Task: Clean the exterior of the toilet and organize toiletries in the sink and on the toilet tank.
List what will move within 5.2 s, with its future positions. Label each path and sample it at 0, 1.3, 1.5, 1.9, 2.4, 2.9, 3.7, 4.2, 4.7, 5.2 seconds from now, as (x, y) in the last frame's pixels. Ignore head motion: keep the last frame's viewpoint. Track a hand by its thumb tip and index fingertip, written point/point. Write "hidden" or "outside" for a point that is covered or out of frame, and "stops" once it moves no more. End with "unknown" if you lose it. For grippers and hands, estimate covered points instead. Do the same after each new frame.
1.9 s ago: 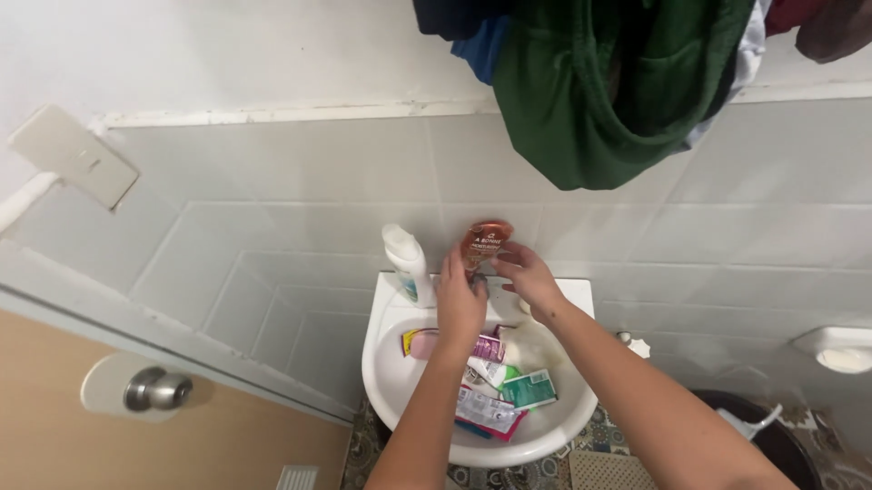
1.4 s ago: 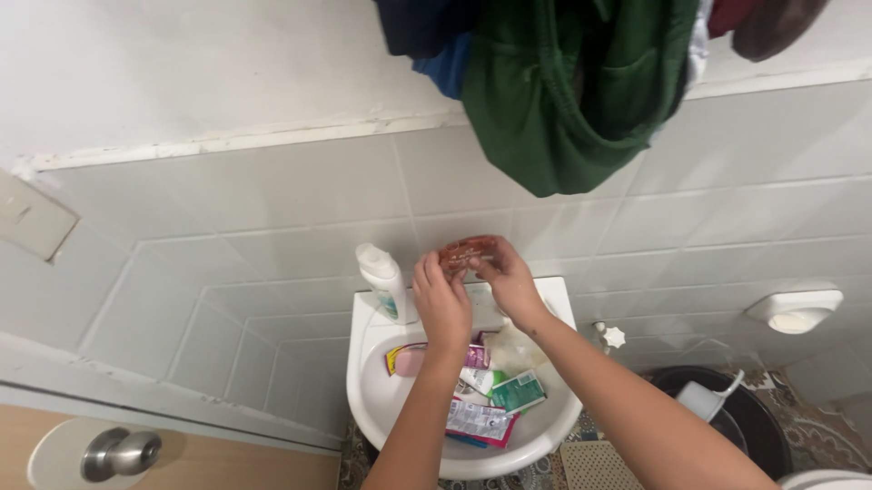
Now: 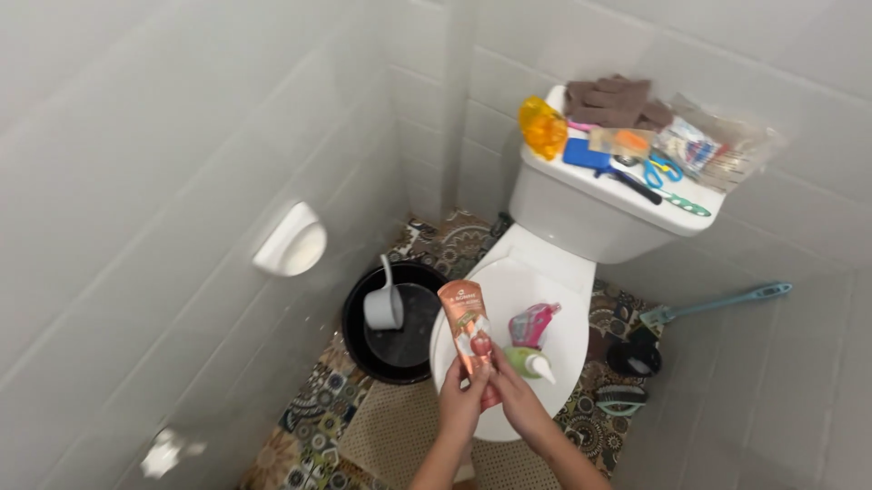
orange-pink cosmetic tube: (471, 338) (494, 292) stops
white plastic bottle: outside outside outside outside outside outside outside (441, 436) (618, 334) (589, 343)
left hand: (483, 364)/(473, 350) (479, 322)/(464, 313) (460, 318)/(450, 307) (232, 473)/(215, 459) outside outside outside (457, 453)/(419, 401) (618, 365)/(582, 317) (589, 387)/(562, 344)
right hand: (491, 366)/(493, 343) (522, 328)/(527, 301) (490, 324)/(492, 301) (267, 440)/(262, 415) outside outside outside (443, 445)/(455, 395) (612, 339)/(628, 321) (580, 345)/(595, 330)

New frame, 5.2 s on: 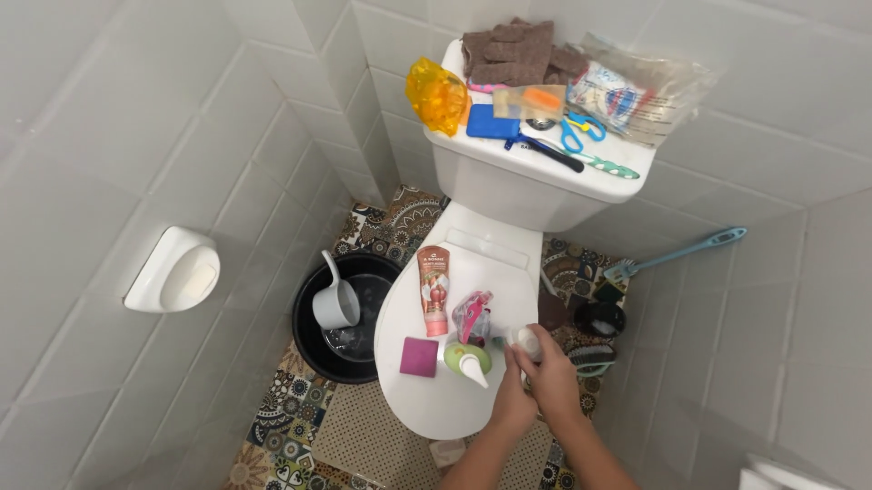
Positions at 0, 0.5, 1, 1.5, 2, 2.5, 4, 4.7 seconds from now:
white plastic bottle: (523, 347) (517, 341) (472, 412) hidden hidden hidden hidden hidden
left hand: (535, 387)/(505, 342) (518, 382)/(496, 338) (309, 460)/(303, 428) outside outside outside outside outside
right hand: (516, 348)/(533, 327) (516, 357)/(538, 315) (319, 451)/(319, 409) outside outside outside outside outside

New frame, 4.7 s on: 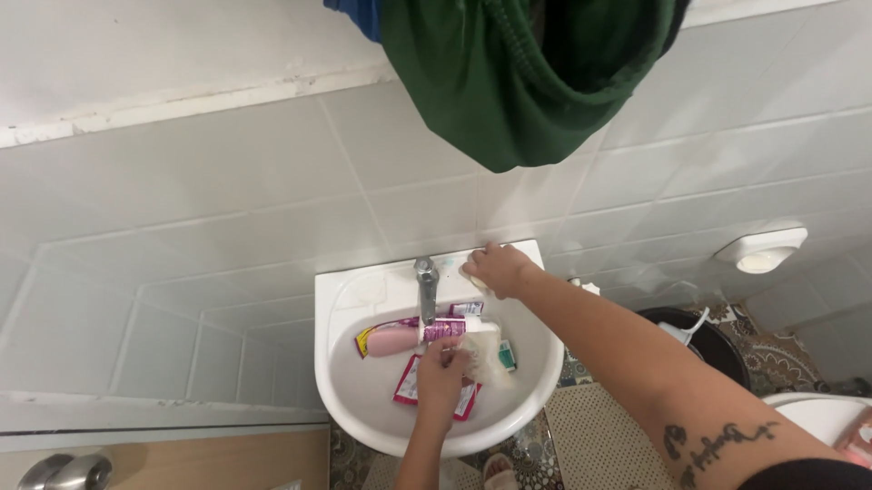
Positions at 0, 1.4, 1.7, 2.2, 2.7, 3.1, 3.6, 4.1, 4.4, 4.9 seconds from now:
small translucent pouch: (482, 358) (487, 331) (485, 328) (482, 325) (480, 337) (474, 292) (478, 294) (467, 291) (466, 296) (497, 333)
cream oval soap bar: (477, 275) (502, 286) (502, 281) (519, 292) (514, 304) (508, 307) (503, 304) (506, 307) (518, 311) (524, 313)
left hand: (465, 354)/(464, 347) (469, 321)/(478, 324) (504, 303)/(484, 285) (476, 302)/(463, 311) (470, 311)/(468, 320) (483, 299)/(484, 294) (484, 298)/(480, 296) (491, 303)/(486, 298) (497, 306)/(494, 300) (496, 305)/(490, 280)
right hand: (502, 294)/(474, 267) (512, 255)/(501, 259) (516, 253)/(503, 256) (537, 261)/(520, 269) (511, 295)/(501, 277) (503, 323)/(504, 293) (509, 322)/(512, 293) (509, 325)/(505, 297) (510, 321)/(501, 291) (518, 308)/(512, 298)

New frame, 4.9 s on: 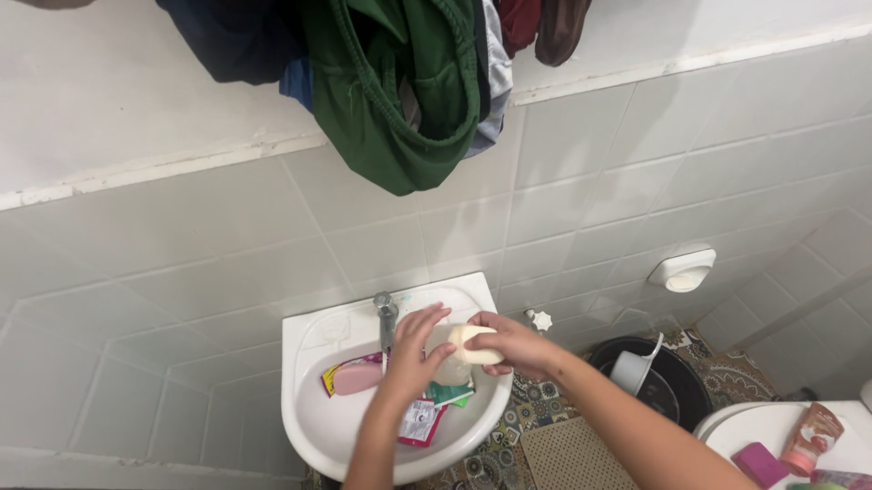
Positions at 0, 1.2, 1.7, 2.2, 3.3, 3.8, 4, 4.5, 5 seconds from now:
small translucent pouch: (451, 362) (459, 357) (464, 358) (453, 351) (619, 363) (777, 488) outside outside outside
cream oval soap bar: (476, 343) (441, 330) (446, 331) (439, 338) (614, 361) (767, 484) outside outside outside
left hand: (449, 337)/(442, 314) (431, 328)/(441, 320) (430, 326)/(432, 314) (436, 331)/(427, 327) (608, 346)/(611, 352) (778, 473)/(745, 442) outside/(753, 486) outside (711, 459)/(707, 444)
right hand: (469, 338)/(465, 331) (456, 306)/(441, 322) (461, 324)/(459, 331) (456, 319)/(457, 318) (627, 387)/(630, 349) outside outside outside outside

